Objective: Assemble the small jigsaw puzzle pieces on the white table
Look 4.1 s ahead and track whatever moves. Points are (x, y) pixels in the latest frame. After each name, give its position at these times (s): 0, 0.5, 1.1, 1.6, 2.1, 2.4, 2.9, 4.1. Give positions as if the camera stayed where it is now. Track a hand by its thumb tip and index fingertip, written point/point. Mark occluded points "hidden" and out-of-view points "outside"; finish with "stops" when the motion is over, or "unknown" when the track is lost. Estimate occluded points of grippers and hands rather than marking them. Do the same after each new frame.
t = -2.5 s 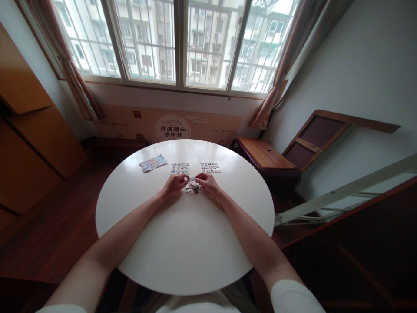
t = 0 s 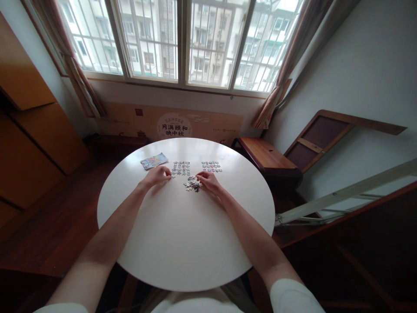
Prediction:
left hand: (171, 178)/(170, 178) (175, 174)/(174, 174) (186, 184)/(185, 184) (187, 181)/(189, 180) (190, 181)/(192, 179) (190, 182)/(193, 180) (191, 181)/(194, 176) (191, 179)/(191, 176)
right hand: (196, 176)/(196, 177) (196, 176)/(196, 177) (201, 187)/(199, 184) (203, 188)/(202, 186) (199, 190)/(199, 188) (198, 183)/(197, 183) (196, 179)/(195, 180) (194, 177)/(195, 177)

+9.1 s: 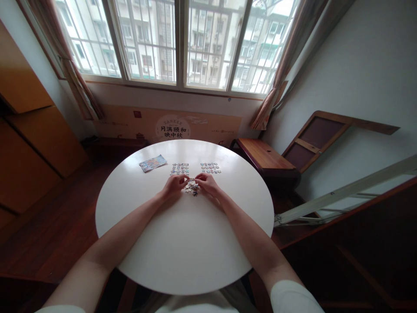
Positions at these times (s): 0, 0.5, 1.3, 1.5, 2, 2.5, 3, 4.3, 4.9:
small jigsaw piece: (192, 179) (192, 179) (192, 179) (192, 179) (197, 175) (211, 177) (210, 177) hidden hidden
right hand: (194, 180)/(195, 180) (194, 180)/(195, 180) (194, 181)/(195, 180) (194, 181)/(195, 180) (199, 176)/(199, 177) (211, 178)/(213, 179) (211, 178)/(211, 179) (194, 190)/(192, 182) (193, 185)/(193, 183)

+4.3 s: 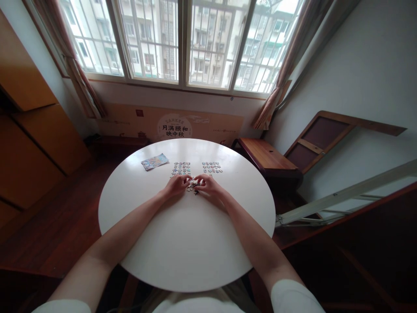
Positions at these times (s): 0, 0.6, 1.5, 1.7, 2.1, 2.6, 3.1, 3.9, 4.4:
right hand: (195, 189)/(194, 181) (195, 184)/(195, 182) (197, 177)/(196, 175) (195, 180)/(194, 177) stops

